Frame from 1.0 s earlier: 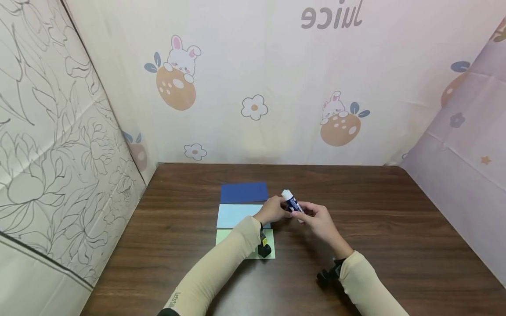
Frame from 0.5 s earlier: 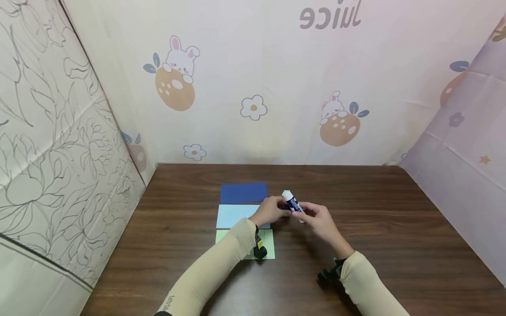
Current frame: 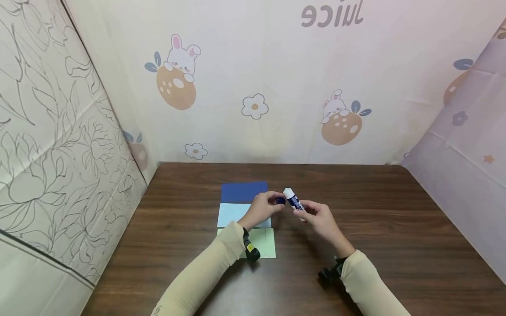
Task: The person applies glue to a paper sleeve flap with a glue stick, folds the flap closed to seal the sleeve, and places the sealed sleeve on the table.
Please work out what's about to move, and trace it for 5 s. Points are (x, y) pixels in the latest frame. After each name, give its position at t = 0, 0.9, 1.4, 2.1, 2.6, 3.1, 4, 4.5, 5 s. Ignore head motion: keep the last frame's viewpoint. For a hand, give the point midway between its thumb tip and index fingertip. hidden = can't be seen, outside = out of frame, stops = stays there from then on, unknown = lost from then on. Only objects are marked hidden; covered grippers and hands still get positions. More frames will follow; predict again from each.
blue and white glue stick: (295, 203) (287, 203) (281, 209) (282, 213) stops
dark blue glue stick cap: (281, 201) (262, 198) (261, 200) (263, 204) (261, 205) (262, 206) (260, 207) (261, 210) (262, 210)
left hand: (293, 203) (272, 199) (271, 201) (273, 203) (273, 207) (276, 208) stops
right hand: (303, 209) (294, 209) (288, 215) (287, 217) (285, 217) (283, 217) (280, 218) stops

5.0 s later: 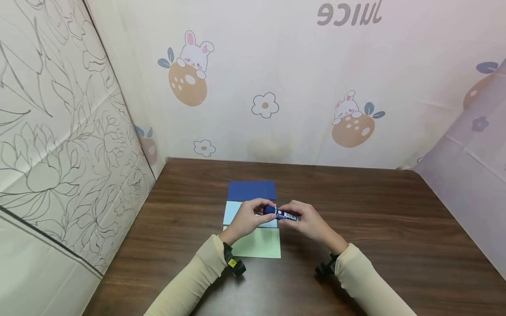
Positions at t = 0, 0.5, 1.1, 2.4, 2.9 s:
blue and white glue stick: (288, 216) (288, 213) (299, 207) (313, 212) (312, 216)
dark blue glue stick cap: (270, 211) (272, 209) (284, 203) (302, 208) (301, 209)
left hand: (283, 213) (282, 209) (273, 203) (257, 200) (255, 200)
right hand: (287, 218) (288, 217) (300, 210) (319, 215) (317, 217)

